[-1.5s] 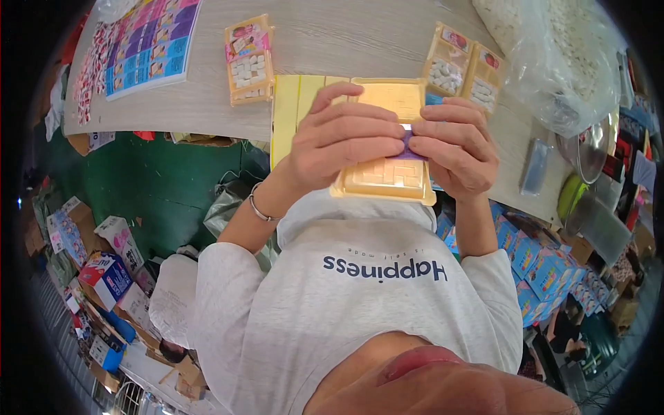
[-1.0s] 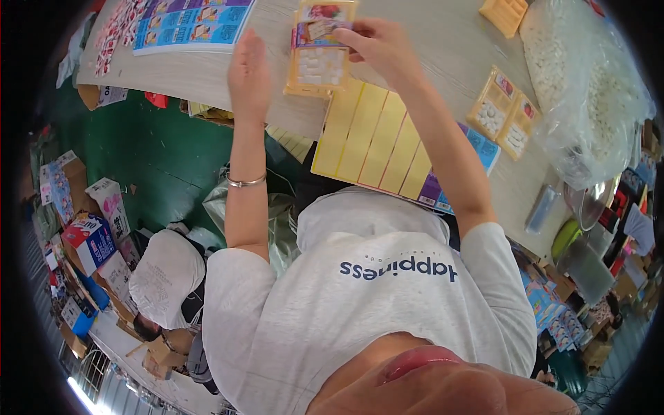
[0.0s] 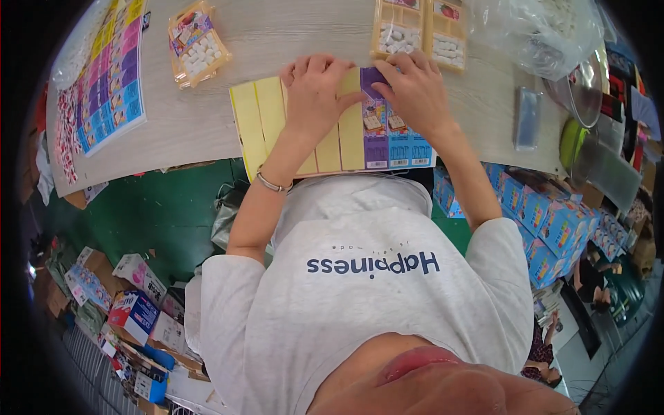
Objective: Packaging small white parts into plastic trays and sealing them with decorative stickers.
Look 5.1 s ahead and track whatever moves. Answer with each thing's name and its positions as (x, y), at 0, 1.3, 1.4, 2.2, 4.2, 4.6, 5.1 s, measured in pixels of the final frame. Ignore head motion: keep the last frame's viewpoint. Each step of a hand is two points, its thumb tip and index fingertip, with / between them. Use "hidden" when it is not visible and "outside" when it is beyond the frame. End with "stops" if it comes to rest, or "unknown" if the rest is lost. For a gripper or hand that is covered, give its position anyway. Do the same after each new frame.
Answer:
yellow candy tray with purple label: (399, 25) (399, 25) (399, 25) (399, 25) (344, 1) (336, 19) (336, 19)
yellow sticker backing sheet: (334, 122) (334, 129) (333, 129) (335, 129) (316, 117) stops
purple sticker strip: (375, 117) (375, 117) (375, 117) (371, 135) (419, 30) outside (333, 2)
left hand: (360, 87)/(350, 68) (358, 78)/(354, 78) (358, 78)/(354, 78) (356, 75)/(353, 76) (393, 37)/outside (317, 6)/(305, 3) (318, 9)/(304, 19)
right hand: (380, 85)/(377, 65) (377, 89)/(373, 78) (379, 91)/(372, 80) (380, 90)/(367, 78) (453, 45)/(471, 37) outside (364, 2)/(377, 1)

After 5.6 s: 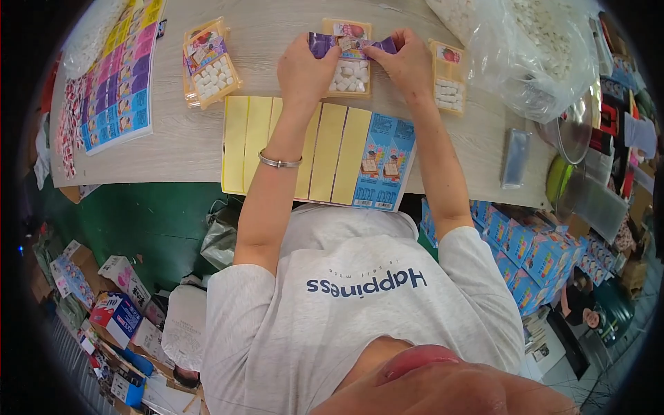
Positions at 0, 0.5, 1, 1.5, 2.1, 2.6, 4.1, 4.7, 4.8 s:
yellow candy tray with purple label: (210, 62) (210, 62) (210, 62) (210, 62) (210, 62) (207, 52) (277, 14) stops
yellow candy tray with purple label: (348, 58) (373, 87) (410, 106) (379, 188) (271, 51) (218, 32) (332, 15) stops
purple sticker strip: (351, 46) (362, 80) (391, 95) (387, 150) (282, 36) (223, 15) hidden hidden hidden
left hand: (340, 52)/(319, 50) (347, 86)/(348, 64) (361, 99)/(341, 64) (353, 169)/(354, 158) (200, 66)/(185, 59) (198, 60)/(194, 57) (336, 128)/(328, 107) (344, 104)/(339, 106) (344, 103)/(338, 106)
right hand: (365, 48)/(389, 42) (397, 67)/(380, 53) (406, 121)/(404, 95) (377, 165)/(381, 148) (287, 36)/(290, 37) (230, 7)/(236, 14) (363, 120)/(361, 105) (373, 124)/(362, 114) (368, 120)/(359, 108)

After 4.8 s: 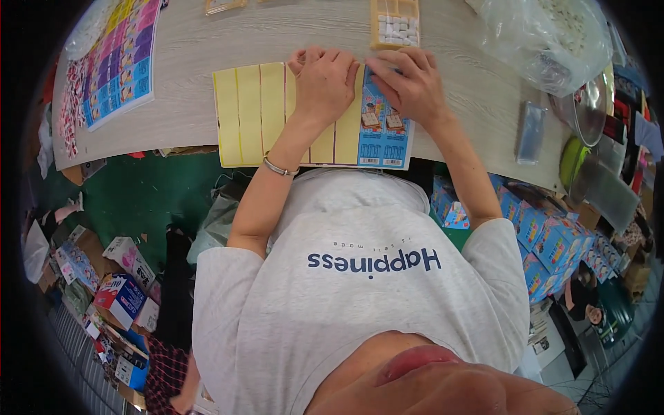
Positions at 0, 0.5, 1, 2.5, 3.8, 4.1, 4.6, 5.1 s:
yellow candy tray with blue label: (395, 18) (395, 18) (395, 18) (396, 15) (433, 88) (447, 89) (400, 157) (380, 25)
blue sticker strip: (371, 117) (373, 118) (373, 124) (401, 7) (429, 86) (431, 90) (414, 148) (380, 26)
left hand: (355, 62)/(349, 65) (360, 64)/(349, 66) (365, 65)/(349, 67) (384, 9)/(362, 8) (404, 88)/(409, 64) (374, 74)/(360, 44) (382, 165)/(392, 159) (304, 22)/outside
right hand: (381, 80)/(371, 66) (383, 81)/(373, 70) (402, 109)/(397, 100) (412, 12)/(440, 8) (464, 97)/(454, 73) (455, 108)/(452, 83) (418, 158)/(420, 146) (396, 33)/(390, 30)

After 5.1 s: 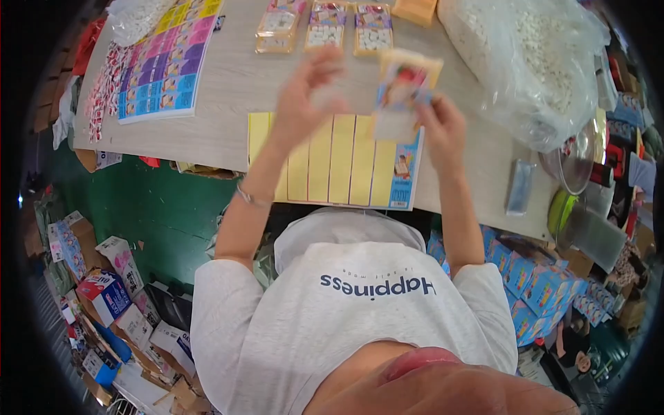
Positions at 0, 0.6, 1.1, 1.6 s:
yellow candy tray with purple label: (326, 25) (336, 22) (347, 7) hidden
yellow candy tray with purple label: (372, 28) (374, 53) (357, 30) hidden
yellow candy tray with blue label: (403, 94) (375, 28) (371, 6) (293, 14)
stack of yellow trays with pink labels: (278, 25) (278, 25) (283, 21) (288, 45)
blue sticker strip: (403, 95) (375, 21) outside (292, 10)
left hand: (347, 84)/(339, 60) (350, 36)/(312, 15) (279, 1)/(259, 5) outside/(278, 16)
right hand: (414, 102)/(410, 99) (370, 32)/(395, 34) (368, 11)/outside (298, 16)/(300, 14)

